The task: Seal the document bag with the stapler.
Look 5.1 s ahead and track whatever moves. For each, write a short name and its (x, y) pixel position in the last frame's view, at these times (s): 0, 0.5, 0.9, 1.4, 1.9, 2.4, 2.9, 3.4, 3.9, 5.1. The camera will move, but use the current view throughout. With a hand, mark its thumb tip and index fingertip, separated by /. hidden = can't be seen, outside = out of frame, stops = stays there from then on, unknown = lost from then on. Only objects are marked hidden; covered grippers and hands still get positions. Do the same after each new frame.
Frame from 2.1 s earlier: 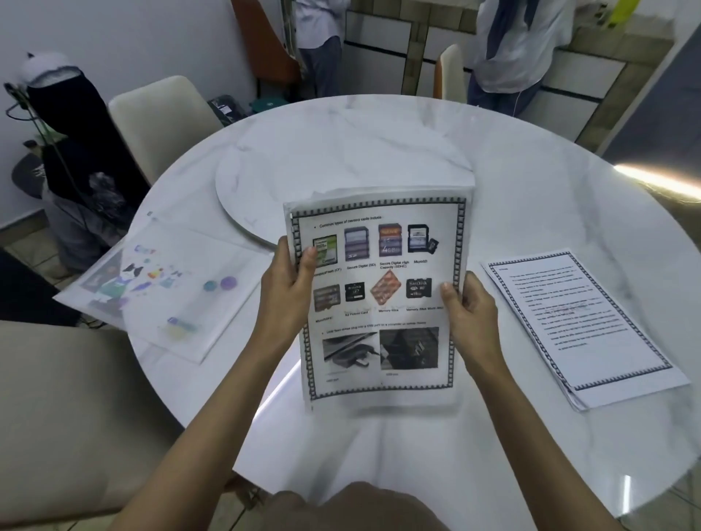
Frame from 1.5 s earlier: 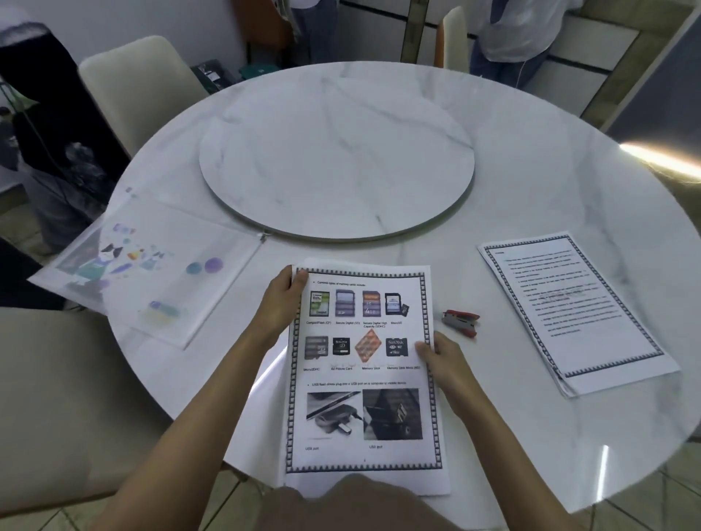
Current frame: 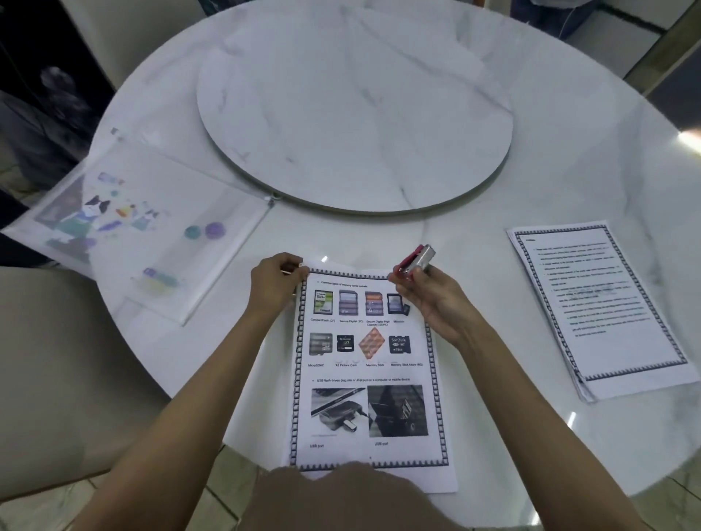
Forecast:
small red stapler: (415, 261) (344, 244) (329, 248) (325, 254) (327, 257) (326, 257) (324, 256) (327, 257) (360, 231) (368, 255)
left hand: (305, 264)/(300, 260) (312, 260)/(312, 258) (310, 264)/(309, 261) (310, 262)/(312, 263) (312, 268)/(309, 265) (304, 289)/(304, 302) (305, 289)/(305, 302) (307, 290)/(308, 305) (302, 290)/(306, 306) (298, 296)/(303, 300)
right hand: (414, 266)/(399, 265) (332, 264)/(337, 245) (322, 269)/(324, 249) (318, 276)/(319, 252) (316, 281)/(317, 258) (314, 281)/(315, 258) (315, 279)/(314, 257) (318, 279)/(321, 263) (345, 253)/(344, 235) (377, 256)/(345, 252)

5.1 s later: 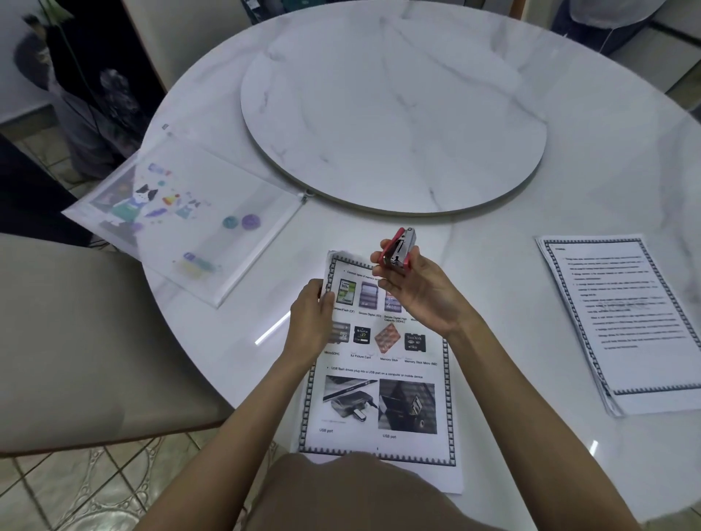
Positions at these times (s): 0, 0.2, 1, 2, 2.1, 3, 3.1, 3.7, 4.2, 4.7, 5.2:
paper stack with memory card pictures: (382, 368) (382, 370) (382, 370) (373, 357) (374, 357) (348, 352) (340, 352) stops
paper stack with printed text: (620, 320) (620, 320) (620, 320) (620, 320) (620, 320) (620, 320) (620, 320) (619, 324) (623, 352) (589, 365) (487, 375)
small red stapler: (399, 250) (402, 254) (467, 295) (473, 288) (473, 288) (473, 288) (473, 288) (473, 288) (473, 288) (473, 288) (496, 283)
left hand: (327, 287)/(331, 292) (313, 295)/(309, 281) (318, 358)/(302, 334) (308, 341)/(299, 320) (302, 341)/(295, 318) (468, 346)/(465, 322) (495, 343)/(493, 320) (581, 304)/(548, 296) (575, 324)/(581, 327) (545, 311)/(546, 301) (436, 327)/(409, 310)
right hand: (410, 248)/(377, 245) (411, 253)/(383, 251) (460, 309)/(474, 302) (440, 332)/(437, 336) (447, 331)/(448, 324) (508, 289)/(510, 268) (542, 285)/(543, 266) (662, 307)/(673, 304) (676, 325)/(663, 324) (653, 342)/(643, 330) (552, 308)/(542, 300)

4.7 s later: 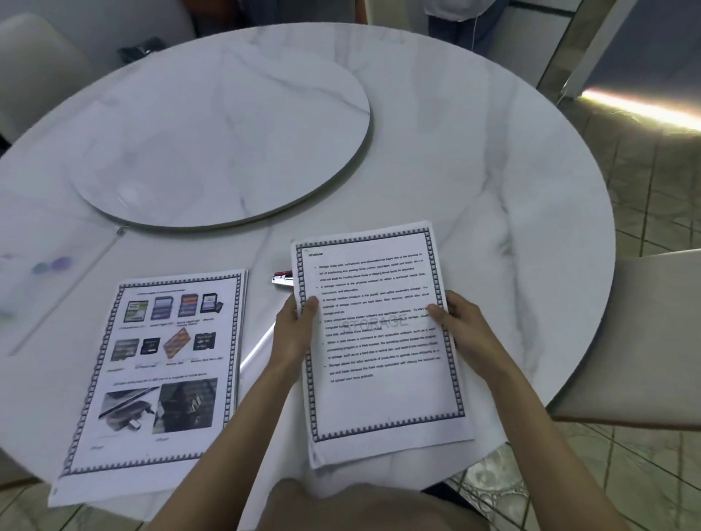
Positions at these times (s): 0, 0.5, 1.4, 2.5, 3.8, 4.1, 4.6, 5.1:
paper stack with printed text: (378, 339) (283, 370) (234, 376) (328, 374) stops
small red stapler: (283, 279) (300, 272) (333, 257) (304, 232) (280, 248) (280, 252) (278, 257) (345, 234)
left hand: (313, 295)/(318, 285) (204, 332)/(197, 321) (155, 335)/(165, 328) (272, 329)/(271, 334) (271, 330)/(275, 325) (270, 331)/(274, 322) (271, 332)/(273, 337) (264, 340)/(259, 328)
right hand: (427, 304)/(419, 294) (340, 290)/(338, 284) (320, 264)/(331, 260) (287, 255)/(291, 235) (270, 279)/(263, 257) (270, 283)/(263, 257) (266, 283)/(265, 265) (327, 260)/(335, 236)

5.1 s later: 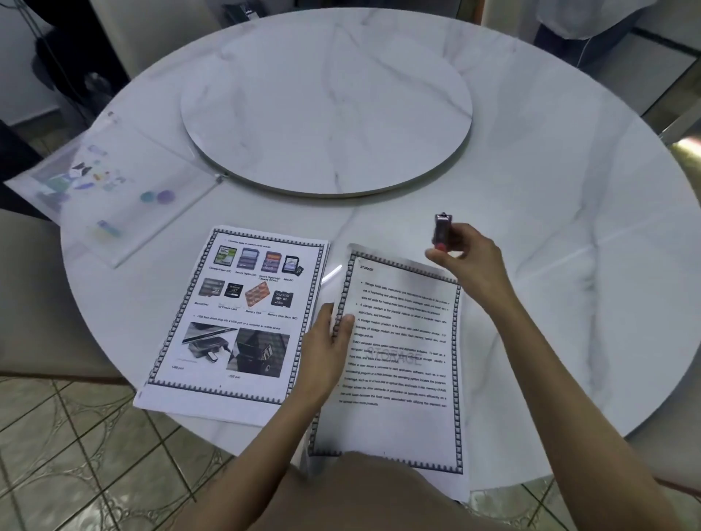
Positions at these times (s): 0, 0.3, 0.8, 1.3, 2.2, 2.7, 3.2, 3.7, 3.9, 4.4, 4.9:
paper stack with printed text: (394, 361) (395, 366) (399, 352) (312, 319) (261, 316) (252, 228) (262, 196) (308, 299) (330, 311) (324, 307) (324, 307)
small red stapler: (442, 231) (481, 293) (479, 303) (493, 307) stops
left hand: (351, 311)/(343, 299) (341, 350)/(342, 335) (346, 339)/(339, 319) (249, 296)/(253, 277) (190, 273)/(199, 267) (171, 203)/(179, 187) (178, 213)/(188, 194) (217, 266)/(220, 261) (204, 261)/(212, 257) (119, 228)/(119, 211) (110, 238)/(99, 218)
right hand: (425, 251)/(435, 231) (474, 308)/(485, 293) (470, 303)/(475, 288) (368, 311)/(365, 307) (293, 299)/(305, 299) (298, 227)/(311, 214) (282, 229)/(290, 215) (344, 289)/(351, 286) (368, 303)/(379, 298) (252, 237)/(256, 221) (199, 202)/(196, 196)

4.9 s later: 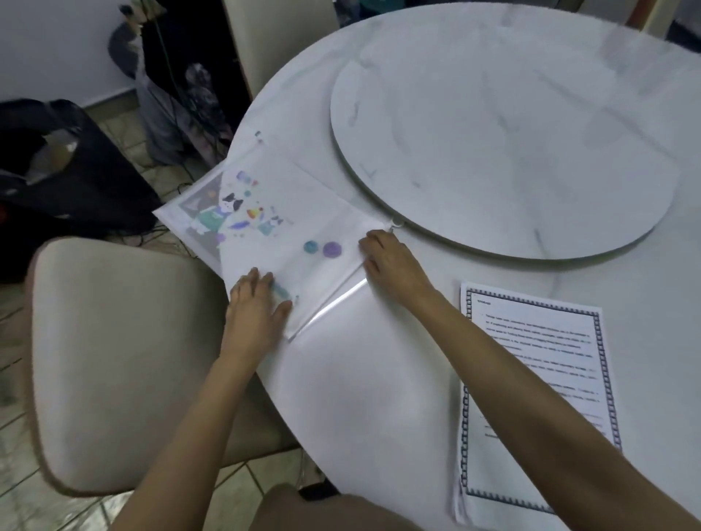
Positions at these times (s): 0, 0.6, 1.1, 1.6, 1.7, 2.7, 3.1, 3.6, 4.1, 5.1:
paper stack with printed text: (539, 394) (539, 394) (539, 394) (539, 394) (539, 394) (539, 394) (539, 394) (526, 396) (532, 401) (624, 354)
translucent zip document bag with cartoon print: (274, 235) (322, 294) (324, 306) (327, 309) (325, 311) (323, 355) stops
left hand: (286, 299)/(267, 271) (281, 365)/(282, 325) (280, 370)/(254, 330) (282, 376)/(256, 337) (282, 378)/(255, 338) (405, 322)/(389, 277) (394, 323)/(383, 284) (404, 327)/(394, 290) (409, 330)/(402, 294) (405, 323)/(397, 291)
right hand: (377, 257)/(367, 246) (399, 367)/(394, 364) (408, 330)/(417, 315) (409, 330)/(416, 315) (413, 329)/(417, 312) (399, 394)/(394, 377) (573, 404)/(585, 389) (565, 410)/(628, 422) (594, 416)/(616, 411) outside

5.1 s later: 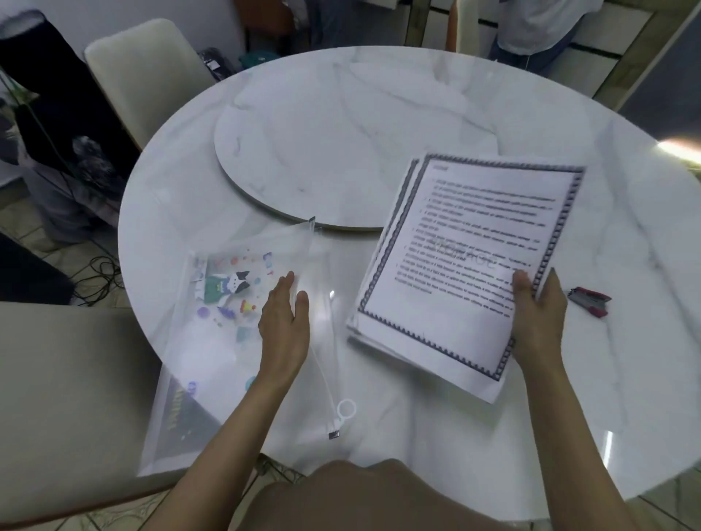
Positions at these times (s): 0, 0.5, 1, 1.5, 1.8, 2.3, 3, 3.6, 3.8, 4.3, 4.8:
paper stack with printed text: (471, 268) (402, 294) (392, 309) (386, 312) (388, 318) (373, 312) (325, 326) (290, 331) stops
translucent zip document bag with cartoon print: (243, 348) (242, 346) (243, 348) (244, 348) (244, 353) (244, 348) (271, 338) (282, 342) stops
left hand: (298, 291)/(290, 270) (298, 288)/(290, 268) (306, 289)/(293, 269) (310, 292)/(295, 270) (310, 296)/(296, 274) (316, 296)/(302, 273) (273, 291)/(257, 276) (194, 351)/(187, 332) (199, 352)/(191, 336) (304, 387)/(302, 360) (372, 433)/(370, 405)
right hand: (520, 268)/(521, 256) (445, 294)/(445, 281) (437, 291)/(429, 278) (427, 294)/(418, 286) (425, 301)/(418, 293) (414, 288)/(406, 281) (371, 299)/(362, 298) (337, 318)/(332, 303) (327, 322)/(323, 305) (377, 323)/(370, 314) (409, 371)/(402, 369)

